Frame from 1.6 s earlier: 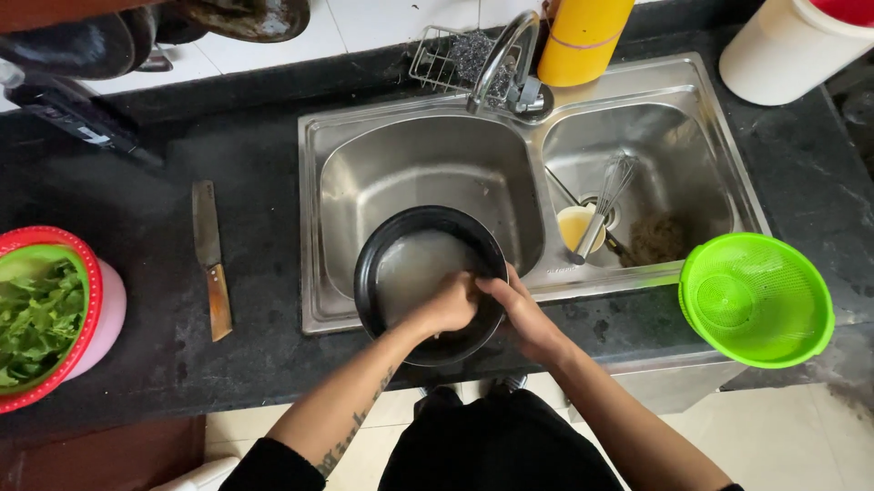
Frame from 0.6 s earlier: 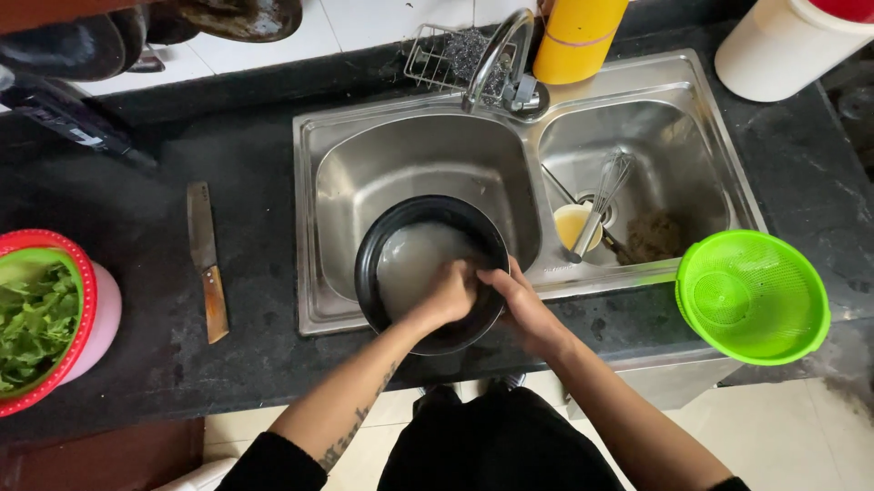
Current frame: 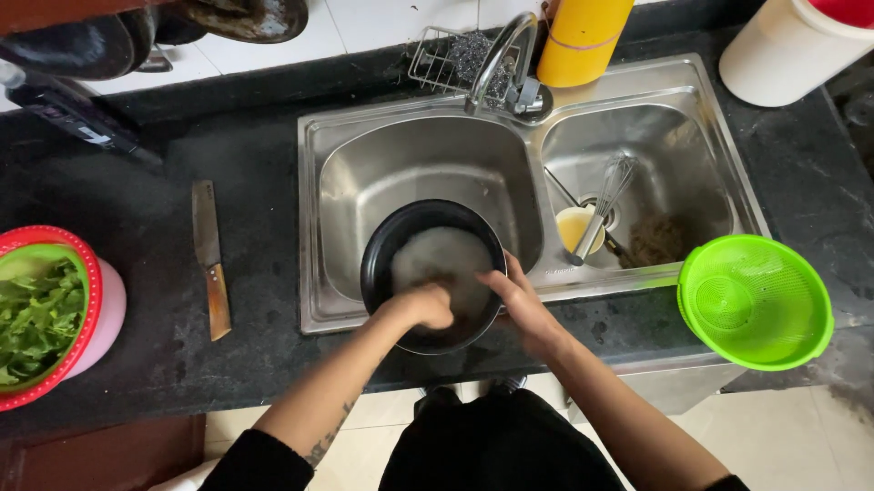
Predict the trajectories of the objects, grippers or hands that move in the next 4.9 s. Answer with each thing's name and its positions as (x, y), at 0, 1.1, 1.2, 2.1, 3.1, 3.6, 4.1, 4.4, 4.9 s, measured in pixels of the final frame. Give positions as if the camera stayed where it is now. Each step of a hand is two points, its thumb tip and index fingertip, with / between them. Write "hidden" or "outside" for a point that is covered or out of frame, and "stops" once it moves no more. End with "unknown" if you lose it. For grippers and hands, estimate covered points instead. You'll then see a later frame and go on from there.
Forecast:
left hand: (447, 317)/(443, 312) (455, 322)/(455, 318) (474, 317)/(473, 311) (453, 321)/(451, 314) (456, 322)/(453, 315) (467, 248)/(465, 266) (448, 329)/(442, 321) (480, 295)/(490, 296) (443, 275)/(435, 262)
right hand: (475, 270)/(490, 250) (477, 275)/(487, 254) (478, 277)/(485, 257) (473, 277)/(485, 255) (473, 280)/(487, 255) (472, 284)/(482, 253) stops

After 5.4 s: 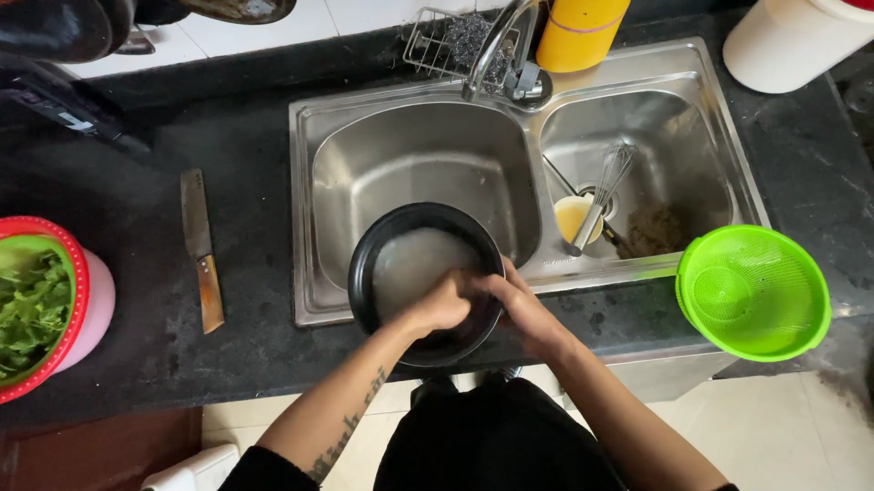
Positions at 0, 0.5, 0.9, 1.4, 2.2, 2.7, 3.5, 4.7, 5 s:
left hand: (481, 301)/(488, 288) (441, 264)/(439, 253) (477, 305)/(483, 296) (476, 249)/(474, 249) (491, 261)/(494, 272) (446, 309)/(439, 307) (446, 277)/(449, 254) (443, 308)/(435, 303) (486, 299)/(487, 295)
right hand: (475, 279)/(476, 256) (474, 266)/(483, 239) (486, 269)/(488, 253) (486, 266)/(489, 250) (486, 266)/(491, 249) (482, 263)/(496, 244) (477, 269)/(487, 245) (477, 267)/(495, 243) (475, 272)/(488, 249)

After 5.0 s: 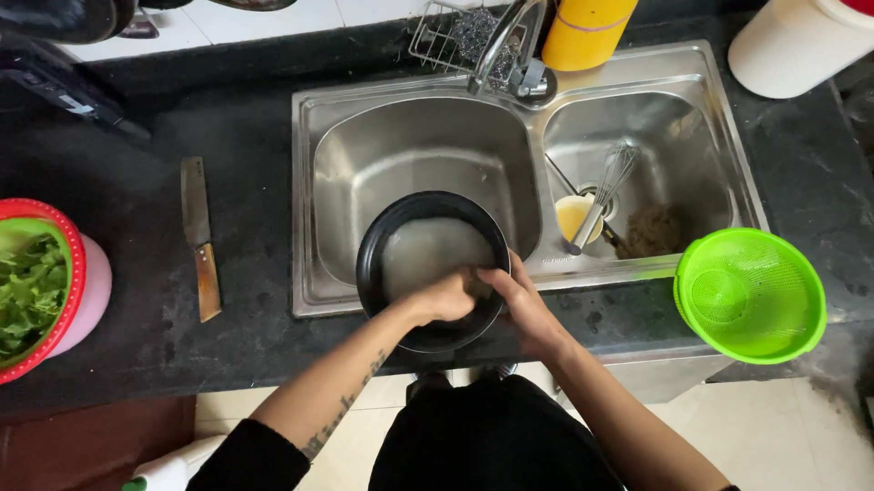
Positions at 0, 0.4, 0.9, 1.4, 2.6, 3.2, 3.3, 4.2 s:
black rice cooker pot: (434, 271) (426, 273) (431, 270) (432, 270) (437, 267) (437, 267) (437, 267) (447, 258)
left hand: (484, 295)/(486, 292) (469, 256)/(464, 249) (461, 313)/(458, 307) (470, 248)/(463, 257) (474, 255)/(466, 259) (471, 298)/(477, 239) (459, 301)/(473, 240) (447, 256)/(454, 257)
right hand: (475, 267)/(488, 245) (473, 266)/(487, 237) (473, 263)/(487, 242) (478, 264)/(493, 235) (483, 265)/(495, 236) (482, 269)/(501, 237) (480, 269)/(499, 238) (492, 264)/(508, 243)

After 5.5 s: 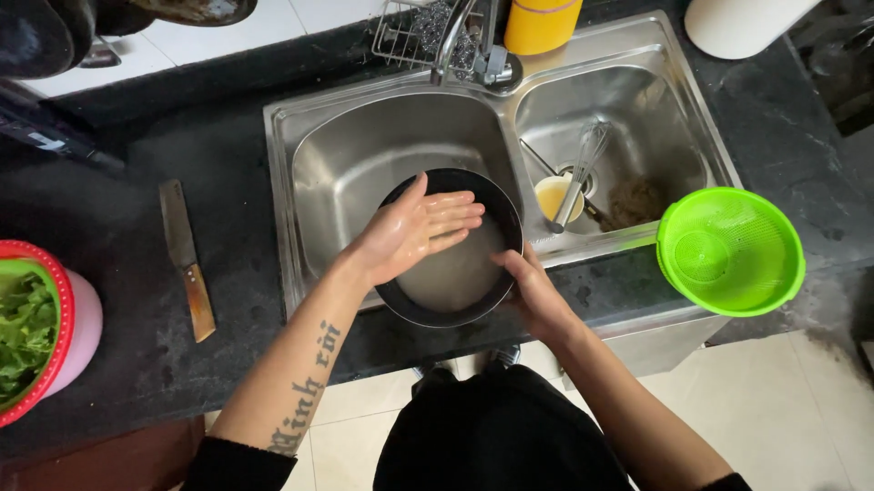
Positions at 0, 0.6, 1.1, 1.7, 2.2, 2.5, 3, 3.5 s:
black rice cooker pot: (445, 248) (477, 238) (526, 218) (501, 200) (498, 194) (495, 192) stops
left hand: (426, 172)/(474, 198) (462, 207)/(454, 221) (372, 224)/(379, 214) (453, 269)/(457, 279) (465, 261)/(468, 270) (464, 259)/(464, 277) stops
right hand: (490, 252)/(498, 235) (520, 252)/(531, 243) (562, 226)/(597, 207) (526, 200)/(580, 182) (515, 188)/(570, 167) (509, 187)/(567, 160) (511, 184)/(568, 152) (508, 183)/(568, 145)

